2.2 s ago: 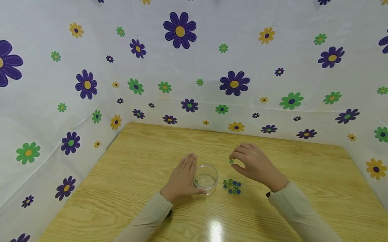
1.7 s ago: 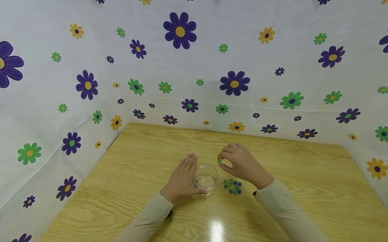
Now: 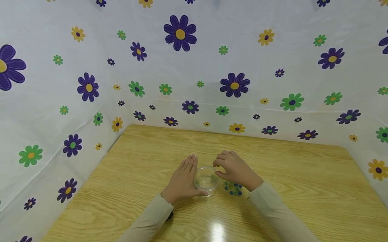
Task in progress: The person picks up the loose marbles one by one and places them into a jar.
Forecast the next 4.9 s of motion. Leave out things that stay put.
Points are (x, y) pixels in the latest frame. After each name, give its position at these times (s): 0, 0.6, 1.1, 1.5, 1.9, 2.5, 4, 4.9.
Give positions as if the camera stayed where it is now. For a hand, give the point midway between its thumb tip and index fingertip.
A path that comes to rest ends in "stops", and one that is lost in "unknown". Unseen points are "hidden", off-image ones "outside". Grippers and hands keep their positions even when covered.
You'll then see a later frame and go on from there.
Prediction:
right hand: (207, 167) (211, 167) (217, 170) (225, 174) (231, 176) (234, 179) (232, 183) (232, 183)

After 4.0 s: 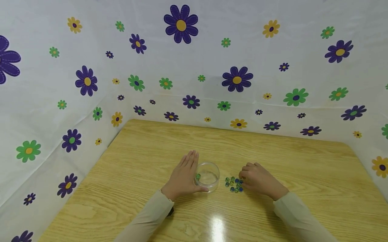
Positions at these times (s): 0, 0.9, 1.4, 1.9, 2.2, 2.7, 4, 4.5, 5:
blue glass marble: (241, 182) (241, 182) (243, 181) (247, 181) (249, 179) (250, 177) (241, 171) (234, 169) (229, 169)
right hand: (233, 179) (233, 180) (234, 178) (238, 177) (239, 177) (239, 175) (231, 168) (225, 167) (220, 167)

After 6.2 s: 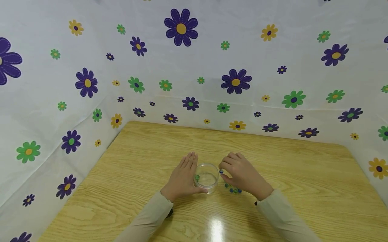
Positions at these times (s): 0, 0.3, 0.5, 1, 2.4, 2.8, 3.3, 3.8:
blue glass marble: (221, 172) (219, 173) (218, 173) (200, 174) stops
right hand: (213, 169) (211, 169) (210, 169) (209, 170) (215, 171) (221, 173) (226, 178) (228, 183)

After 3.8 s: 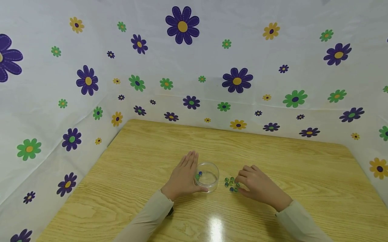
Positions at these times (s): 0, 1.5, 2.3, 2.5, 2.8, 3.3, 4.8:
blue glass marble: hidden (240, 190) (242, 191) (243, 191) (245, 192) (248, 192) (252, 179)
right hand: (229, 182) (231, 188) (232, 188) (233, 189) (235, 188) (238, 189) (240, 176)

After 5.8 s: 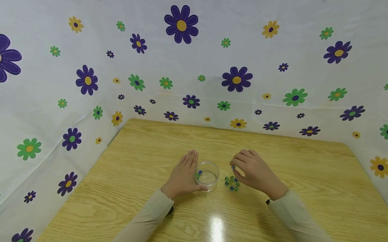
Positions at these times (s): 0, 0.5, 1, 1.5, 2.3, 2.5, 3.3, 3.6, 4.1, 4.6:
blue glass marble: (233, 167) (224, 167) (218, 170) (205, 171) stops
right hand: (224, 165) (215, 165) (211, 167) (208, 168) (212, 168) (214, 168) (227, 174) (231, 176) (231, 181) (228, 185)

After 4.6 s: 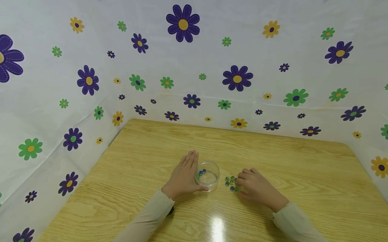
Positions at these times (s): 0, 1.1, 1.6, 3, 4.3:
green glass marble: (236, 189) (236, 189) (236, 190) (240, 197) (239, 187)
right hand: (229, 185) (228, 186) (229, 188) (231, 193) (230, 183)

